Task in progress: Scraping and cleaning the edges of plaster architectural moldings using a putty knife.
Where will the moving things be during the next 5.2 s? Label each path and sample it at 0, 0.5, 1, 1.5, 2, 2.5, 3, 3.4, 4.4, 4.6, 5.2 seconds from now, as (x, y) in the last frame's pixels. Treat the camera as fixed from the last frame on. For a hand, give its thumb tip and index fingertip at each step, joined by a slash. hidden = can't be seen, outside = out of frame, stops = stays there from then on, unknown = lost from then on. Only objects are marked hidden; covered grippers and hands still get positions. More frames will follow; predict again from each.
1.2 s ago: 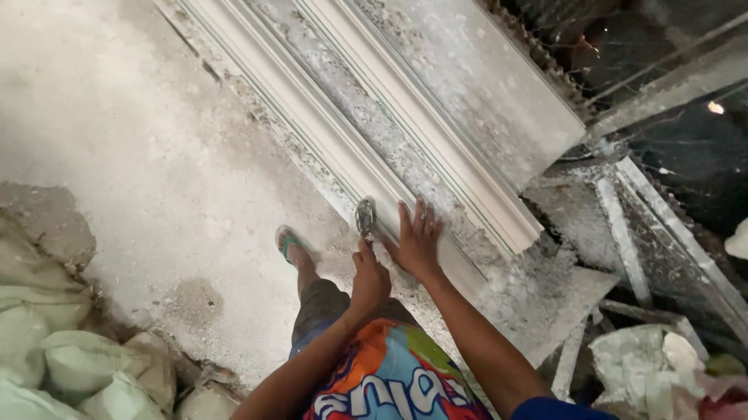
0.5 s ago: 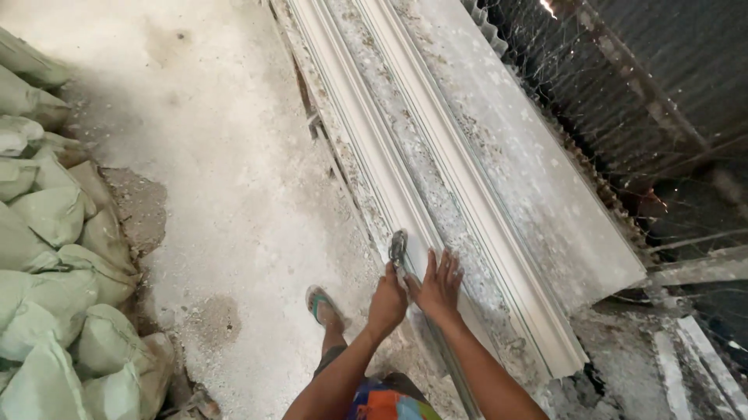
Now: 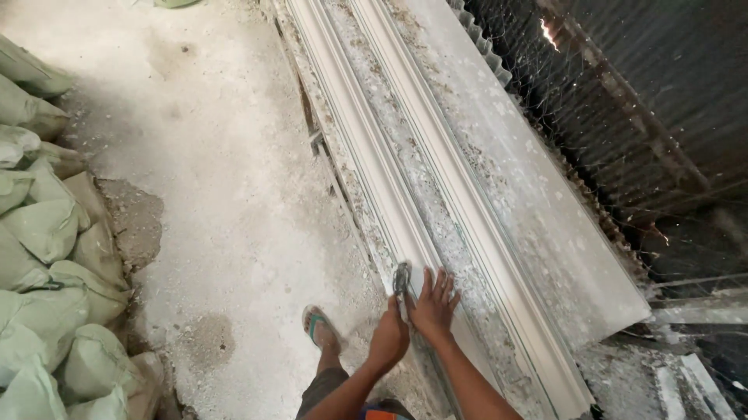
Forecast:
metal putty knife: (401, 280) (381, 237) (365, 195) (379, 214) (378, 227) (374, 242) (351, 205) (348, 191) (332, 163) (334, 173) (334, 174)
left hand: (403, 321)/(393, 296) (384, 273)/(374, 253) (370, 229)/(359, 213) (383, 249)/(374, 233) (378, 261)/(369, 243) (376, 276)/(365, 256) (358, 235)/(347, 219) (348, 224)/(340, 208) (339, 193)/(327, 180) (335, 206)/(325, 188) (338, 209)/(330, 190)
right hand: (407, 298)/(430, 270) (407, 286)/(427, 258) (408, 282)/(427, 254) (398, 250)/(414, 221) (396, 265)/(414, 240) (394, 285)/(412, 258) (399, 297)/(418, 268) (372, 242)/(384, 216) (369, 238)/(380, 209) (366, 236)/(375, 206) (344, 186)/(352, 157)

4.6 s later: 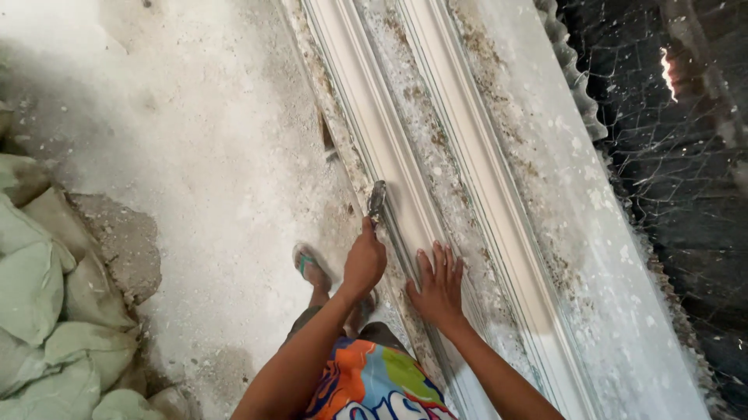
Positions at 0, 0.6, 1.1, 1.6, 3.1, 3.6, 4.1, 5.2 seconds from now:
metal putty knife: (376, 201) (379, 207) (364, 169) (348, 119) (328, 59) (319, 54) (298, 5) outside
left hand: (376, 241)/(365, 216) (381, 250)/(372, 224) (361, 207)/(353, 185) (346, 156)/(341, 135) (323, 101)/(317, 79) (316, 95)/(307, 70) (292, 42)/(289, 24) (288, 15)/outside
right hand: (408, 278)/(422, 249) (387, 217)/(399, 186) (386, 223)/(399, 193) (389, 225)/(401, 194) (346, 106)/(354, 79) (329, 72)/(338, 42) (315, 60)/(325, 30) (314, 57)/(322, 23)

